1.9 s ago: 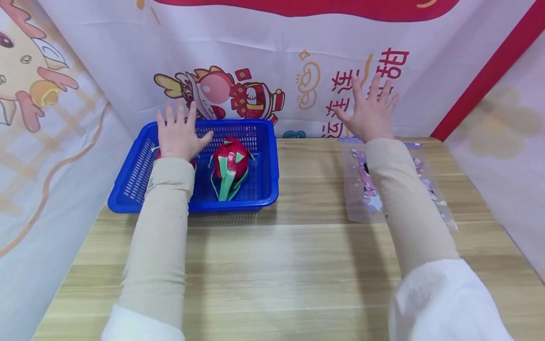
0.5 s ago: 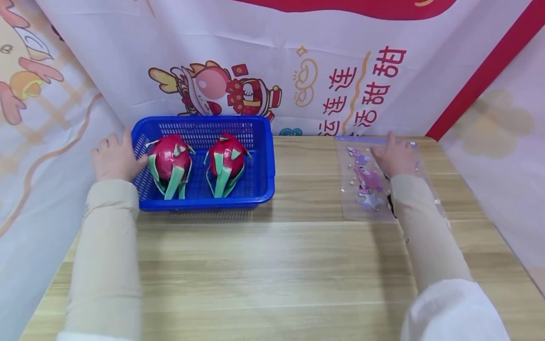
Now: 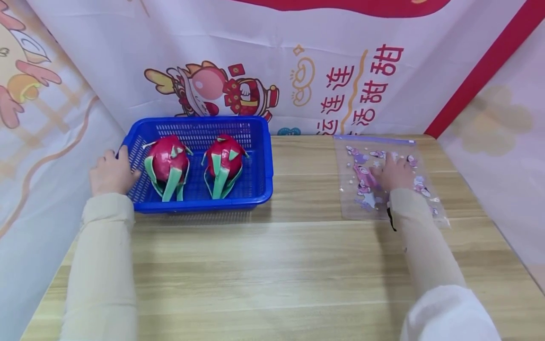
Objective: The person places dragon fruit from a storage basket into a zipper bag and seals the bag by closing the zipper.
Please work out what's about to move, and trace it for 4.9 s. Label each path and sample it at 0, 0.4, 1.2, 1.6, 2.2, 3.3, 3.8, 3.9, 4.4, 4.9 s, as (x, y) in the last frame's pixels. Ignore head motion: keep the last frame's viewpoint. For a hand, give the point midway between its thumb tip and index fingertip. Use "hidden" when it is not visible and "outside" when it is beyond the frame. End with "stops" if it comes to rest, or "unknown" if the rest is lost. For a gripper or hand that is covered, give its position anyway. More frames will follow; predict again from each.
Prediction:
right hand: (374, 161) (369, 176) (368, 176) (371, 177) (375, 177) (375, 177) (368, 182) stops

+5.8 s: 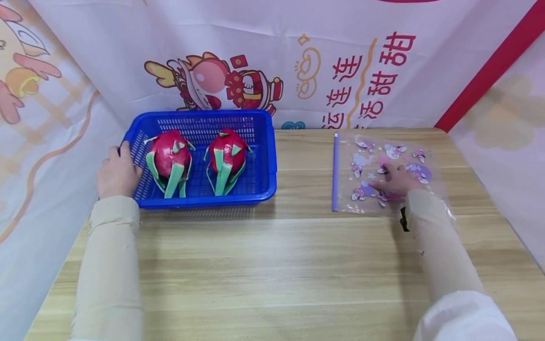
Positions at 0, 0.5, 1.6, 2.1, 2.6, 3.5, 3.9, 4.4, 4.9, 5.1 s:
clear printed zipper bag: (388, 173) (389, 173) (388, 174) (389, 174) (388, 174) (390, 173) (393, 169) (403, 165) stops
right hand: (372, 174) (375, 172) (368, 167) (346, 166) (332, 179) (342, 175) (349, 165) (355, 168) (364, 169) (367, 162)

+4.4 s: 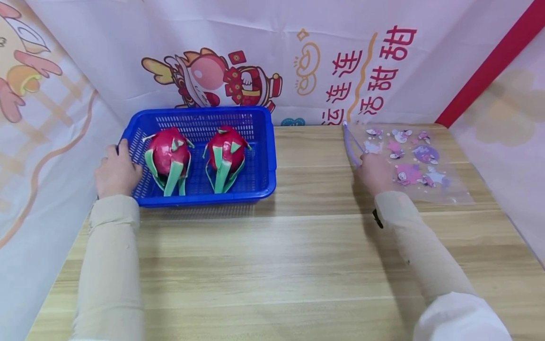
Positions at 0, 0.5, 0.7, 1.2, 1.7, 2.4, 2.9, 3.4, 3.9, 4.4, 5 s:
left hand: (127, 150) (126, 150) (127, 150) (126, 150) (126, 150) (126, 150) (126, 150) (127, 149) (129, 117) (196, 118) (224, 142)
right hand: (356, 165) (364, 165) (367, 158) (368, 151) (371, 152) (369, 149) stops

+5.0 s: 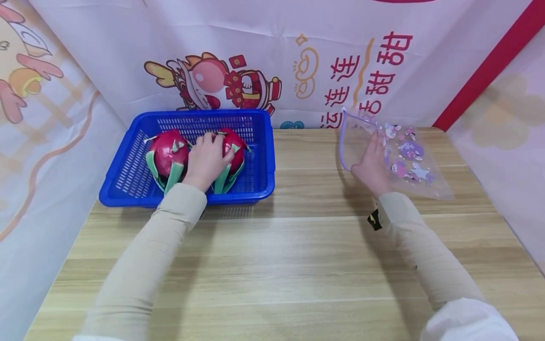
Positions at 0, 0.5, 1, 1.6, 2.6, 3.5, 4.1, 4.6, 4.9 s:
red dragon fruit with green leaves: (227, 155) (227, 155) (226, 155) (228, 153) (231, 151) (231, 136) (244, 119) (269, 118) (291, 125)
left hand: (224, 144) (228, 152) (225, 153) (220, 150) (220, 147) (218, 130) (227, 115) (248, 120) (270, 122)

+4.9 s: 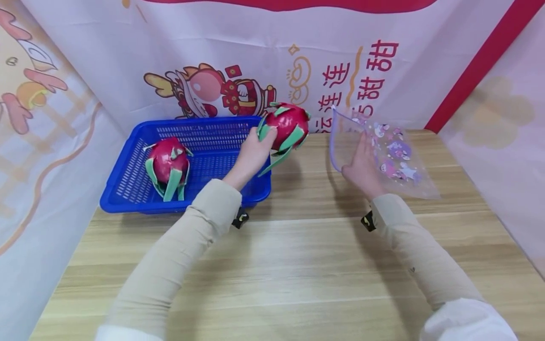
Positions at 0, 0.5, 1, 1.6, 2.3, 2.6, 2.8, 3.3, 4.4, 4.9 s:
clear printed zipper bag: (383, 156) (381, 156) (380, 155) (376, 154) (371, 153) stops
red dragon fruit with green leaves: (285, 130) (320, 142) (329, 147) (329, 152) (326, 153) (326, 157) stops
left hand: (265, 127) (302, 141) (310, 148) (305, 146) (303, 147) (303, 150) stops
right hand: (352, 150) (350, 152) (343, 151) (345, 151) (342, 151) (341, 153) (340, 154) stops

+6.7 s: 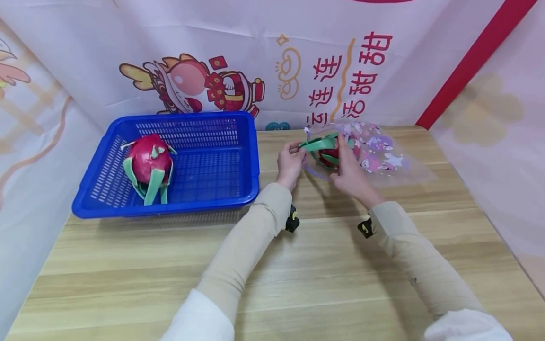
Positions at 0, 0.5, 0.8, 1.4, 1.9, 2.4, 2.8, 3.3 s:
left hand: (299, 146) (299, 151) (301, 149) (303, 144) (298, 148) (299, 143) (311, 129) (289, 111)

